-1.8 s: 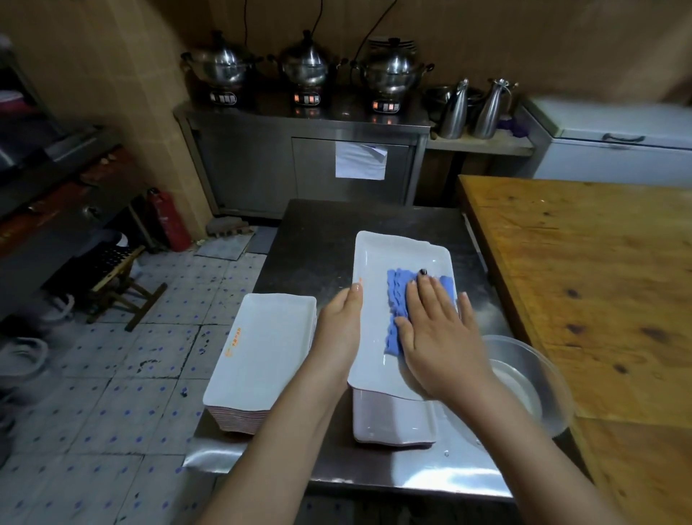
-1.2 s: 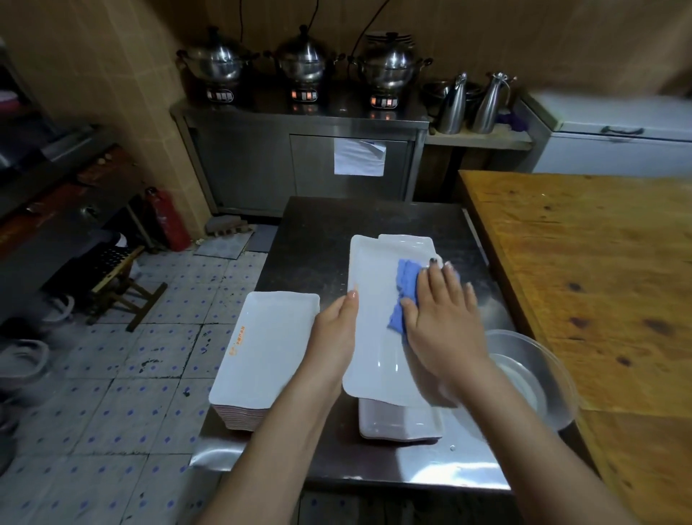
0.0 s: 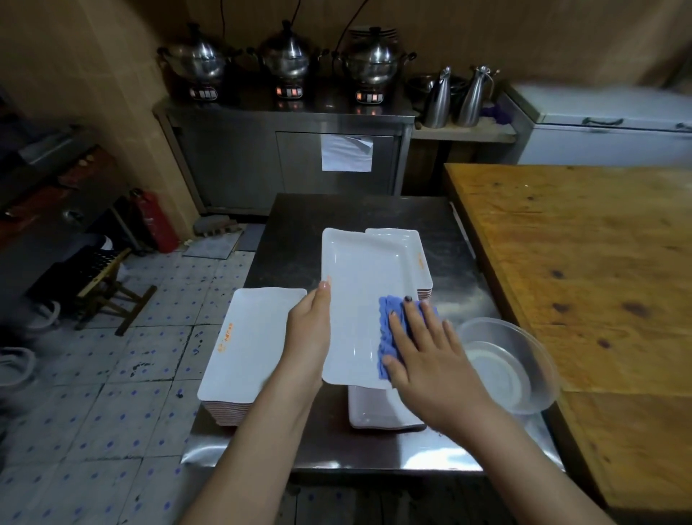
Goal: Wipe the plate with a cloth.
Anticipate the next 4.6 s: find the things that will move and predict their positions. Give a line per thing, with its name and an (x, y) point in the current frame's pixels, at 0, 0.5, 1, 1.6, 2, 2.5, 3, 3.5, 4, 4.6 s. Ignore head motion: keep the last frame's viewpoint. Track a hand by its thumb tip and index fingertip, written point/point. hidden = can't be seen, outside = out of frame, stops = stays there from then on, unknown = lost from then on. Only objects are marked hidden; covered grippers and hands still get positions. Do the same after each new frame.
blue cloth: (400, 330) (358, 305) (369, 302) (367, 299) (377, 298) (377, 299) (384, 312) (392, 320) (420, 342) (422, 353)
white rectangular plate: (370, 308) (386, 311) (353, 293) (383, 305) (372, 295) (382, 297) (383, 297) (385, 305) (397, 356) (391, 374)
left hand: (325, 277)/(347, 287) (334, 281)/(353, 286) (311, 259)/(332, 271) (333, 273)/(353, 281) (331, 263)/(350, 272) (338, 263)/(356, 273) (338, 264)/(359, 274) (345, 276)/(364, 286) (362, 326)/(370, 334) (361, 352)/(369, 364)
right hand: (396, 350)/(398, 298) (341, 318)/(339, 277) (354, 332)/(352, 286) (353, 310)/(350, 273) (365, 310)/(361, 275) (375, 310)/(368, 279) (392, 308)/(404, 283) (386, 309)/(401, 313) (414, 319)/(417, 325) (418, 330)/(420, 335)

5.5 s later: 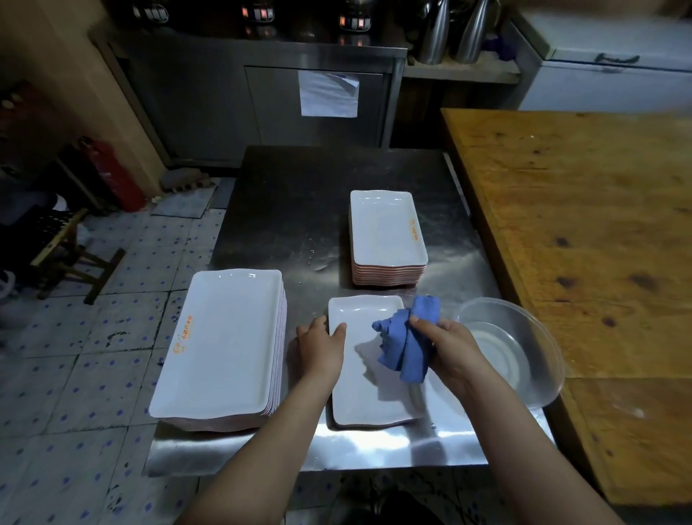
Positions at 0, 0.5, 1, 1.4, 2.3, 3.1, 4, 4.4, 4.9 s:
blue cloth: (408, 339) (426, 259) (429, 245) (445, 249) (363, 271) (348, 260) (376, 233) (346, 295) (370, 209)
white rectangular plate: (387, 228) (387, 228) (386, 224) (373, 212) (364, 254) (346, 275) (356, 277) (340, 288) (389, 283)
left hand: (340, 322)/(328, 323) (356, 225)/(343, 230) (350, 227)/(352, 230) (338, 207)/(337, 208) (327, 230)/(355, 245) (290, 231)/(319, 241) (299, 233)/(326, 241) (286, 244)/(314, 253) (326, 236)/(349, 243)
right hand: (408, 318)/(405, 324) (427, 238)/(422, 244) (430, 228)/(422, 235) (447, 232)/(440, 234) (372, 250)/(391, 198) (340, 262)/(353, 215) (374, 232)/(384, 190) (329, 312)/(341, 251) (363, 217)/(371, 171)

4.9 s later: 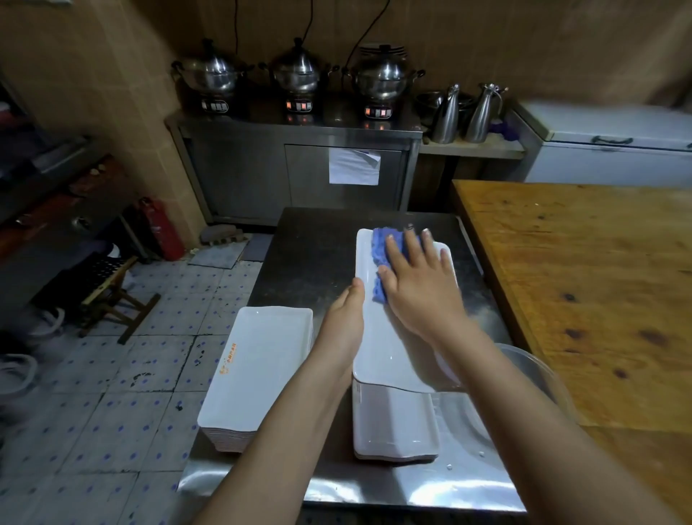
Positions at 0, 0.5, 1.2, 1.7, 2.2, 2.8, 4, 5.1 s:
blue cloth: (390, 258) (360, 313) (390, 322) (410, 277) (379, 273) (356, 307) (376, 338) (421, 383)
white rectangular plate: (405, 312) (387, 300) (367, 306) (400, 328) (399, 333) (372, 320) (360, 316) (386, 355)
left hand: (357, 275)/(374, 283) (336, 272)/(360, 283) (324, 273)/(344, 284) (352, 284)/(372, 299) (355, 287)/(373, 297) (326, 283)/(346, 295) (317, 284)/(337, 293) (343, 322)/(366, 328)
right hand: (385, 263)/(392, 229) (347, 330)/(345, 288) (380, 331)/(393, 289) (402, 283)/(416, 248) (371, 280)/(370, 246) (356, 316)/(356, 277) (384, 339)/(378, 307) (434, 365)/(447, 356)

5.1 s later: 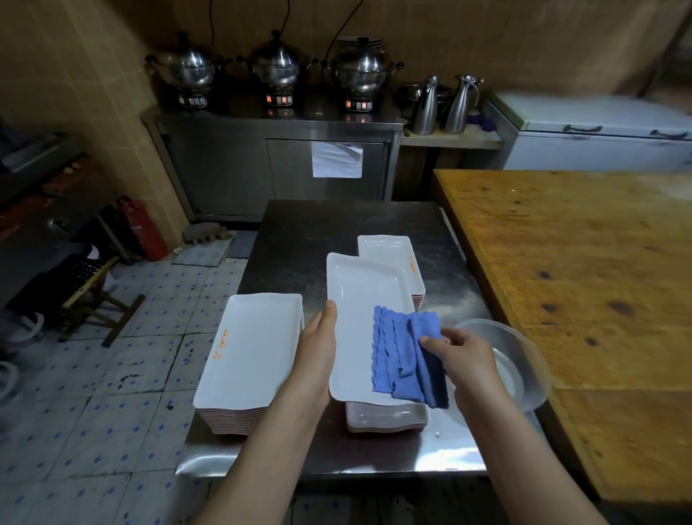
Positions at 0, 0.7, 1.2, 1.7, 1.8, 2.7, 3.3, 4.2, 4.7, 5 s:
blue cloth: (409, 355) (435, 362) (428, 355) (418, 356) (421, 348) (430, 281) (445, 270) (546, 295) (536, 286) (504, 269)
white rectangular plate: (374, 329) (382, 372) (381, 372) (379, 381) stops
white rectangular plate: (391, 260) (391, 260) (391, 260) (391, 260) (391, 260) (414, 214) (414, 204) (535, 209) (521, 211) (484, 230)
left hand: (332, 299)/(354, 304) (351, 347)/(363, 352) (348, 355)/(344, 363) (351, 360)/(339, 353) (353, 350)/(336, 345) (358, 264)/(357, 272) (355, 252)/(351, 254) (472, 235)/(473, 233) (463, 238)/(466, 240) (427, 253)/(430, 257)
right hand: (420, 337)/(432, 329) (434, 340)/(441, 350) (430, 326)/(432, 334) (419, 328)/(421, 340) (422, 321)/(424, 333) (427, 261)/(429, 272) (446, 249)/(447, 256) (559, 267)/(558, 276) (547, 258)/(546, 268) (507, 240)/(498, 247)

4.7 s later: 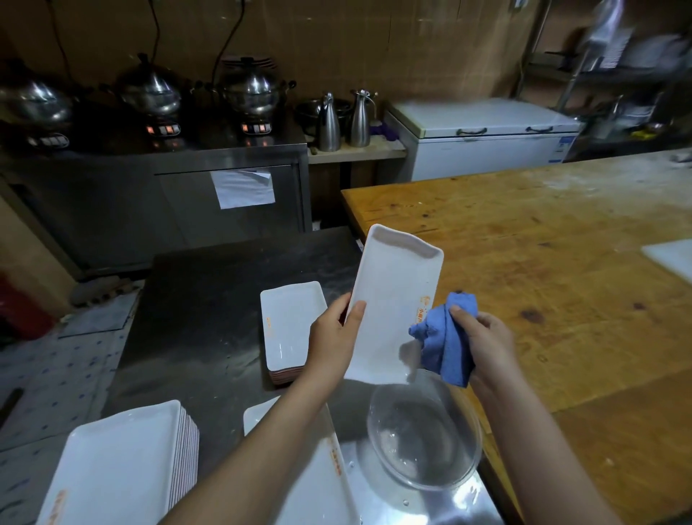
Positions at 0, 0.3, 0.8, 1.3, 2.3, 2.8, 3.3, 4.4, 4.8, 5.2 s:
blue cloth: (446, 338) (407, 328) (299, 363) (283, 296) (300, 333) (299, 342) (276, 283) (298, 351) (292, 326) (292, 335)
white rectangular plate: (390, 305) (357, 334) (299, 348) (303, 332) (269, 327) (271, 334) (297, 340) (266, 345) (268, 360) (257, 396)
left hand: (357, 299)/(363, 297) (325, 319)/(331, 319) (264, 341)/(276, 338) (257, 322)/(274, 317) (240, 315)/(250, 312) (232, 319)/(250, 319) (253, 318)/(272, 313) (221, 329)/(246, 335) (217, 336)/(241, 343) (208, 363)/(236, 371)
right hand: (450, 306)/(451, 313) (404, 294)/(398, 302) (295, 343)/(299, 304) (279, 289)/(279, 258) (292, 331)/(299, 317) (290, 344)/(302, 314) (269, 278)/(270, 243) (293, 355)/(302, 323) (287, 323)/(302, 289) (292, 334)/(306, 294)

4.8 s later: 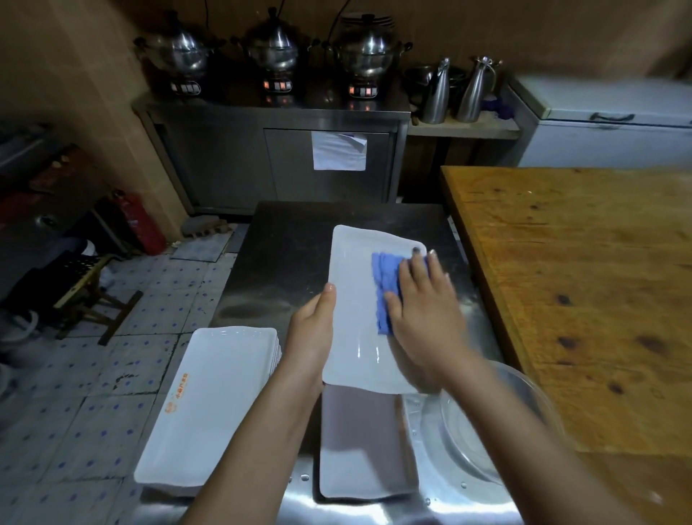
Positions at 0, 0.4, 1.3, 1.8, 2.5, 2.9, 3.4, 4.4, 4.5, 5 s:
blue cloth: (393, 288) (390, 296) (367, 369) (387, 355) (425, 400) (418, 406) (416, 401) (416, 315) (418, 315) (441, 322)
white rectangular plate: (379, 311) (373, 337) (361, 369) (366, 375) (368, 417) (363, 415) (362, 420) stops
white rectangular plate: (370, 283) (370, 283) (370, 283) (370, 283) (370, 283) (370, 283) (370, 283) (378, 271) (376, 269) (371, 265)
left hand: (330, 279)/(349, 291) (321, 301)/(342, 315) (297, 343)/(322, 351) (304, 348)/(329, 358) (329, 394)/(348, 403) (323, 402)/(328, 432) (326, 408)/(330, 420) (356, 293)/(351, 296) (351, 290)/(349, 295) (340, 277)/(340, 281)
right hand: (391, 283)/(406, 255) (392, 295)/(411, 260) (373, 351)/(385, 311) (395, 335)/(397, 346) (428, 372)/(417, 379) (420, 380)/(410, 386) (415, 373)/(409, 383) (417, 295)/(409, 301) (420, 296)/(412, 302) (443, 301)/(436, 304)

